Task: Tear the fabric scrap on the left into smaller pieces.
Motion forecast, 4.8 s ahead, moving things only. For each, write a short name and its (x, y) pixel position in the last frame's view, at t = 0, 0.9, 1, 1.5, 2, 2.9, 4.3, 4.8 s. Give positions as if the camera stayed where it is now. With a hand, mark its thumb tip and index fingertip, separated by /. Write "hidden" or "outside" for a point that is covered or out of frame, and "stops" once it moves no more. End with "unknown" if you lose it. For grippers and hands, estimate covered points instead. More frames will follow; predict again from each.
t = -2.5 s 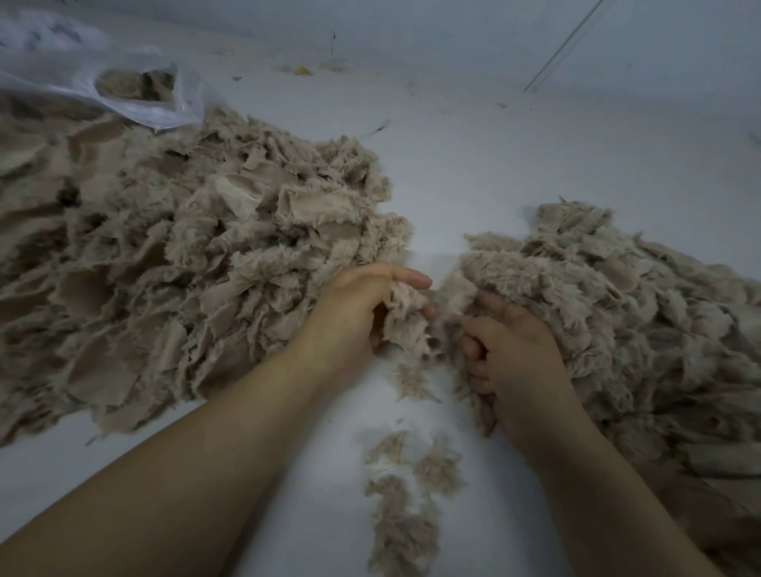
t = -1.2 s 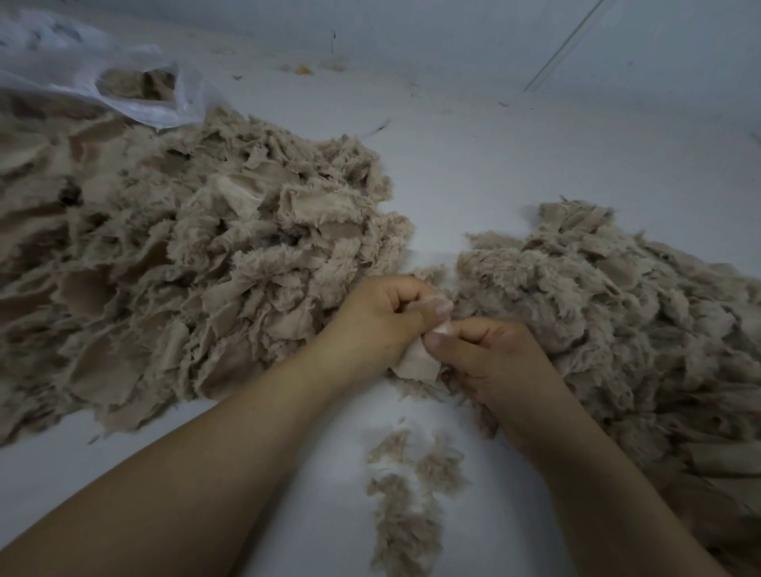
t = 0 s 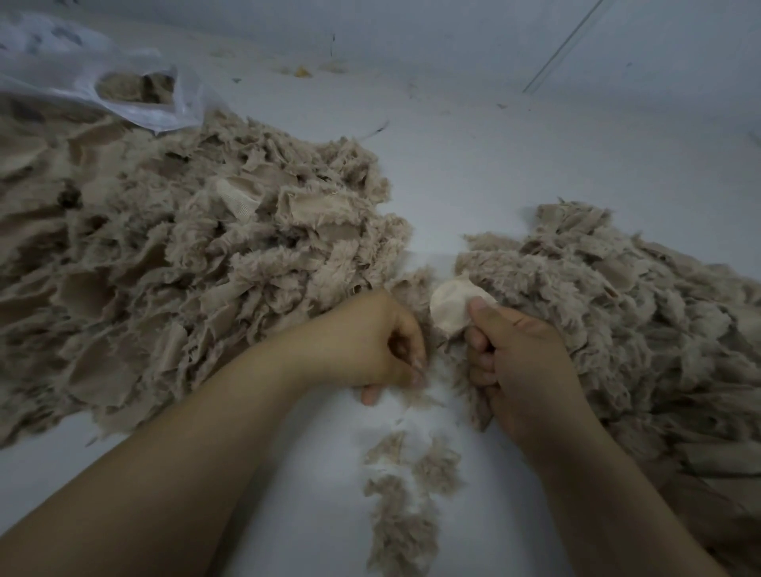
beige fabric scrap: (454, 306) (329, 136) hidden hidden hidden hidden hidden hidden
beige fabric scrap: (413, 290) (413, 290) (413, 290) (442, 317) (429, 322) (437, 331) (425, 357) (450, 320)
left hand: (422, 382)/(422, 372) (402, 297)/(394, 258) (414, 312)/(396, 278) (434, 319)/(426, 316) (408, 282)/(415, 287) (421, 285)/(429, 286) (428, 295)/(424, 314) (451, 310)/(431, 336)
right hand: (470, 299)/(479, 341) (453, 310)/(430, 313) (450, 310)/(426, 309) (434, 316)/(430, 291) (449, 320)/(461, 352) (459, 313)/(467, 355) (431, 326)/(445, 371) (462, 298)/(481, 344)

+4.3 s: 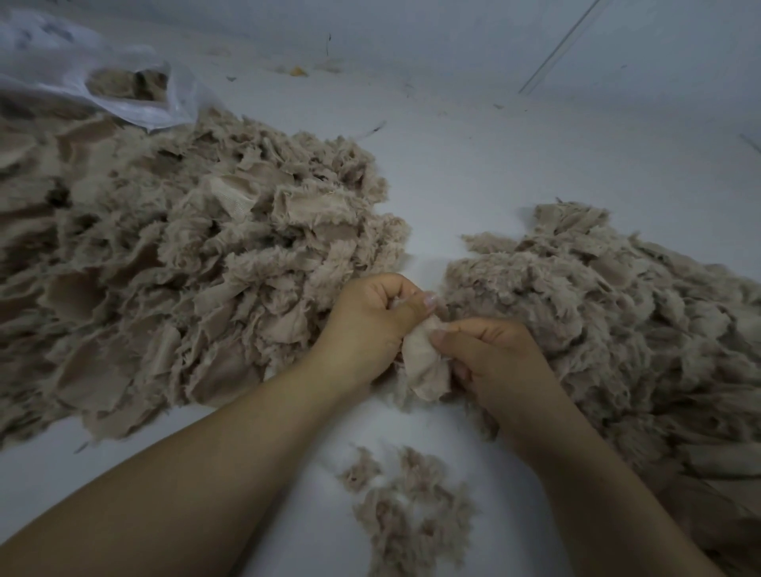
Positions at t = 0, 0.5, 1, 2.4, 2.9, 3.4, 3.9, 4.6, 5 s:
beige fabric scrap: (424, 359) (449, 322) (465, 306) (447, 301) hidden hidden hidden hidden hidden
beige fabric scrap: hidden hidden hidden hidden hidden (439, 317) (417, 297) (441, 336) (441, 337)
left hand: (427, 296)/(423, 315) (450, 311)/(431, 337) (439, 306)/(425, 329) (430, 288)/(435, 313) (433, 322)/(425, 320) (442, 311)/(438, 293) (404, 272)/(401, 259) (443, 301)/(448, 308) (443, 298)/(439, 317)
right hand: (430, 327)/(445, 373) (461, 299)/(481, 345) (460, 320)/(479, 346) (490, 284)/(444, 336) (478, 297)/(445, 296) (449, 317)/(433, 329) (454, 313)/(453, 323) (443, 319)/(468, 361) (442, 313)/(466, 358)

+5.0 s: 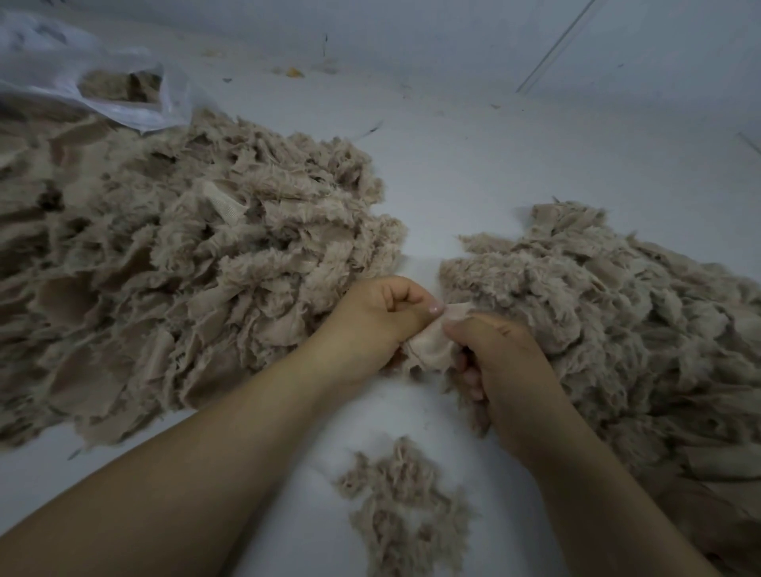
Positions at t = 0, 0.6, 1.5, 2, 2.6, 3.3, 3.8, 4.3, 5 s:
beige fabric scrap: (435, 340) (458, 308) (373, 237) (403, 263) stops
beige fabric scrap: hidden hidden hidden hidden (450, 312) (443, 312) (422, 282) (453, 305) (447, 320)
left hand: (439, 299)/(435, 318) (453, 326)/(427, 352) (405, 250)/(417, 273) (430, 324)/(430, 331) (395, 301)/(411, 281) (435, 295)/(435, 312) (401, 266)/(407, 291) (436, 289)/(429, 278) (445, 319)/(458, 293)
right hand: (438, 314)/(462, 360) (466, 295)/(449, 347) (490, 280)/(456, 323) (476, 287)/(435, 295) (480, 290)/(483, 323) (483, 290)/(473, 325) (471, 297)/(482, 318) (460, 300)/(478, 335) (458, 295)/(465, 336)

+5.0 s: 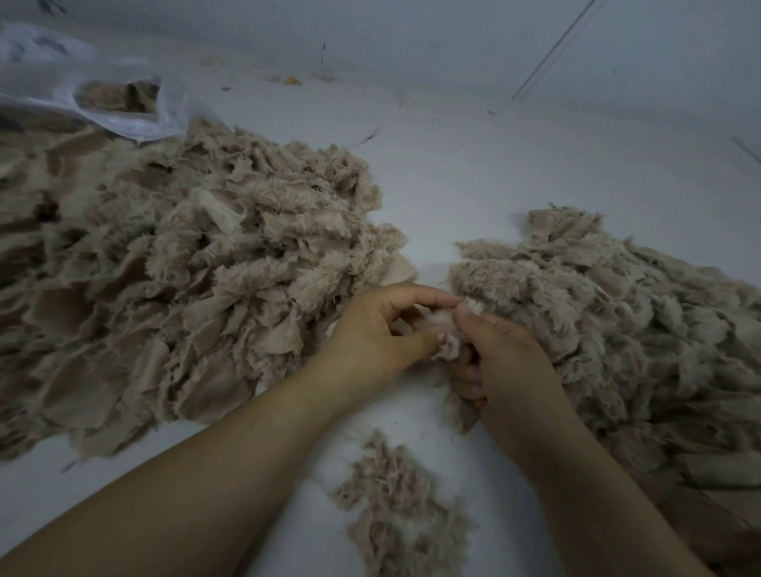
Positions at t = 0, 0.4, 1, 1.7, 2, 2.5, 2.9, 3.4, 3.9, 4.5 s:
beige fabric scrap: (444, 328) (425, 317) (415, 341) (434, 350) (443, 324) (454, 320) (442, 332) (381, 208) stops
beige fabric scrap: hidden hidden hidden hidden hidden hidden (461, 401) (461, 401) (458, 402) (441, 358)
left hand: (441, 327)/(454, 301) (417, 294)/(421, 296) (404, 277)/(395, 302) (430, 307)/(432, 316) (425, 283)/(418, 315) (401, 436)/(425, 429) (439, 336)/(417, 345) (449, 341)/(440, 316) (474, 388)/(447, 376) (425, 316)/(420, 323)
right hand: (454, 303)/(461, 344) (441, 309)/(449, 345) (415, 345)/(427, 367) (438, 306)/(440, 354) (453, 306)/(469, 351) (461, 304)/(480, 352) (443, 307)/(427, 341) (484, 294)/(467, 327) (493, 291)/(467, 317) (498, 298)/(475, 301)

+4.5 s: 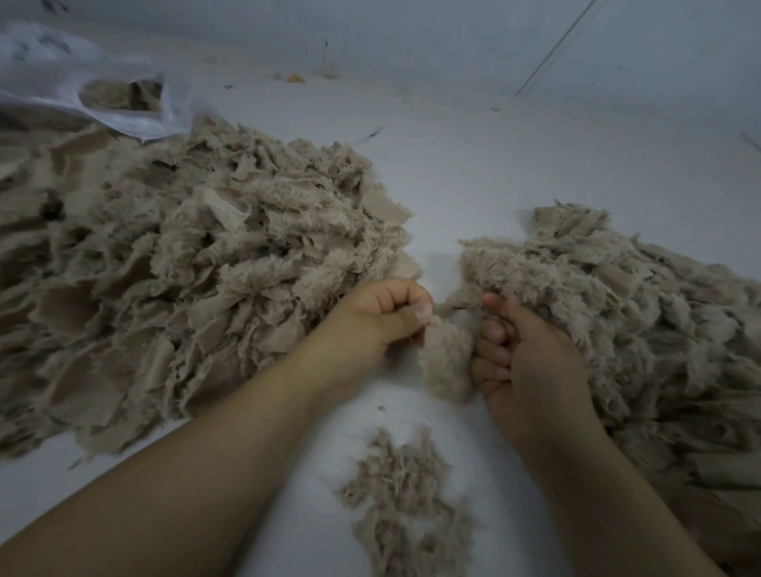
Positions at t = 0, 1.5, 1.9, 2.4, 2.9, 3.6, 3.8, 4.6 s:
beige fabric scrap: (446, 357) (425, 340) (421, 332) (451, 340) (444, 325) (462, 303) (473, 303) hidden
left hand: (430, 314)/(425, 321) (410, 305)/(415, 289) (395, 321)/(431, 287) (428, 312)/(444, 300) (440, 335)/(447, 303) (427, 303)/(418, 309) (426, 304)/(408, 300) (398, 253)/(396, 241)
right hand: (503, 296)/(480, 299) (434, 320)/(436, 312) (438, 332)/(443, 292) (452, 328)/(434, 314) (444, 325)/(430, 309) (461, 304)/(442, 309) (473, 304)/(467, 318) (487, 289)/(486, 331)

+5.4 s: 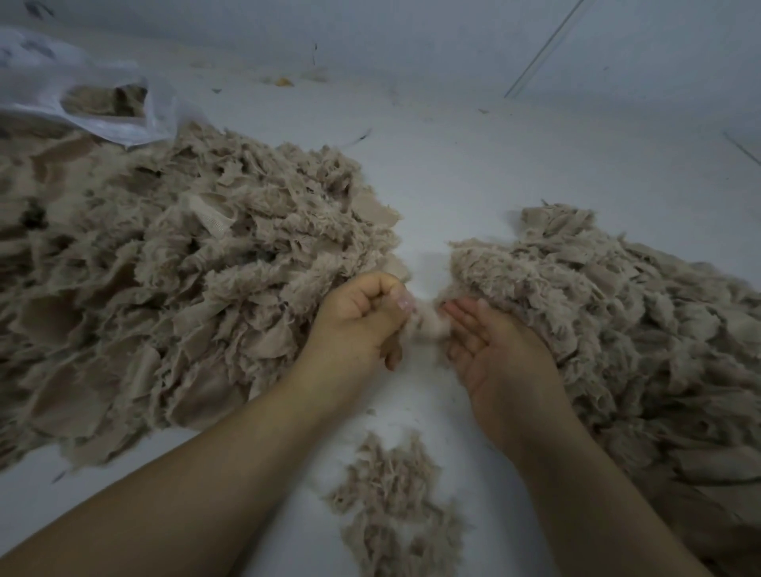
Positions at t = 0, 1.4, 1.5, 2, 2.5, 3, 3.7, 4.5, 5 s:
left hand: (409, 293)/(406, 308) (412, 312)/(417, 308) (420, 317)/(420, 315) (410, 305)/(402, 326) (427, 322)/(418, 317) (431, 322)/(405, 336) (445, 374)/(467, 344) (454, 330)/(464, 340) (430, 332)/(429, 346)
right hand: (475, 301)/(452, 293) (446, 305)/(435, 305) (447, 306)/(439, 306) (433, 332)/(432, 308) (438, 321)/(435, 308) (453, 305)/(433, 311) (496, 294)/(483, 316) (483, 285)/(456, 279) (477, 307)/(462, 288)

